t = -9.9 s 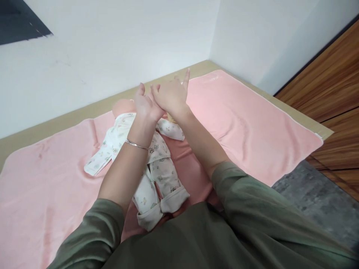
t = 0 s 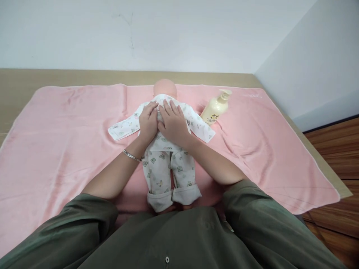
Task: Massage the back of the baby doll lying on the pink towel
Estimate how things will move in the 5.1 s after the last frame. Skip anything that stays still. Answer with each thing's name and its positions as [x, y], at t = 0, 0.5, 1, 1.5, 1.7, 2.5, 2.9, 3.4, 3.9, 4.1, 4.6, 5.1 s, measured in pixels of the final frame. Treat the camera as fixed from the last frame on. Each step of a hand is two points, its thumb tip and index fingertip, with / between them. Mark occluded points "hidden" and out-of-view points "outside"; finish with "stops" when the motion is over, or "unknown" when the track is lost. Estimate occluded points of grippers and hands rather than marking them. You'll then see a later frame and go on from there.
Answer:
left hand: [155, 109]/[160, 103] [153, 110]/[157, 104] [153, 110]/[157, 103] [155, 111]/[157, 103] [154, 111]/[157, 103] [153, 110]/[157, 103] [155, 111]/[158, 103] [164, 112]/[163, 101] [161, 109]/[161, 102] [168, 113]/[167, 105] [164, 110]/[163, 102] [160, 109]/[160, 104]
right hand: [159, 119]/[158, 105] [165, 112]/[170, 99] [165, 111]/[166, 97] [163, 112]/[157, 103] [164, 114]/[162, 101] [160, 121]/[156, 108] [160, 116]/[159, 104] [168, 108]/[161, 100] [166, 112]/[168, 103] [171, 105]/[173, 98] [168, 109]/[169, 99] [168, 111]/[165, 104]

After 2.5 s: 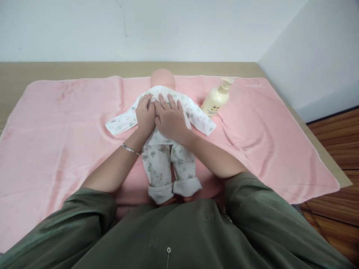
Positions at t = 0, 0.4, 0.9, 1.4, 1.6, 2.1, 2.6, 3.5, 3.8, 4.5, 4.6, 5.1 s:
left hand: [151, 103]/[155, 95] [153, 104]/[156, 95] [163, 105]/[161, 93] [160, 101]/[159, 94] [167, 106]/[166, 97] [162, 103]/[162, 95] [158, 102]/[159, 96] [157, 102]/[157, 92] [157, 101]/[157, 92] [159, 101]/[160, 94] [162, 103]/[162, 98] [161, 100]/[161, 100]
right hand: [158, 114]/[154, 101] [158, 109]/[157, 97] [167, 101]/[159, 92] [165, 105]/[166, 95] [169, 97]/[172, 90] [167, 102]/[168, 91] [167, 104]/[163, 96] [164, 102]/[166, 89] [163, 102]/[165, 90] [164, 106]/[162, 98] [165, 102]/[167, 93] [166, 104]/[166, 110]

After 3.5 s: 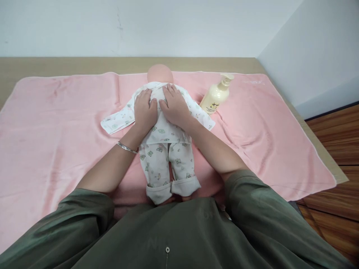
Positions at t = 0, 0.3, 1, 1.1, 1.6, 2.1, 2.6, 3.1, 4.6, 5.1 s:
left hand: [154, 99]/[154, 89] [154, 99]/[154, 89] [156, 99]/[157, 91] [159, 101]/[159, 95] [158, 98]/[158, 97] [157, 97]/[158, 95] [158, 100]/[160, 104] [162, 102]/[163, 95] [155, 96]/[156, 91] [159, 99]/[161, 97]
right hand: [161, 99]/[163, 86] [160, 100]/[162, 87] [161, 104]/[159, 95] [162, 100]/[164, 90] [163, 101]/[163, 107] [162, 103]/[165, 112] [163, 98]/[164, 102] [165, 96]/[163, 99] [159, 109]/[158, 95] [163, 98]/[165, 91]

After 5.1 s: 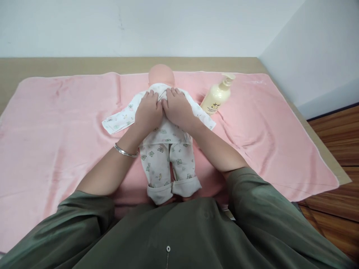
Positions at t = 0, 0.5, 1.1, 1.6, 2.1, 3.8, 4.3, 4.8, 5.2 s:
left hand: [160, 99]/[162, 97] [164, 101]/[165, 94] [166, 103]/[164, 96] [159, 99]/[157, 93] [158, 97]/[153, 89] [156, 100]/[154, 90] [156, 98]/[154, 91] [146, 78]/[155, 80] [181, 59]/[196, 65]
right hand: [164, 98]/[166, 91] [169, 94]/[166, 88] [167, 96]/[165, 87] [164, 100]/[163, 95] [162, 106]/[161, 96] [161, 102]/[156, 92] [162, 101]/[155, 91] [184, 72]/[172, 53] [216, 51]/[216, 43]

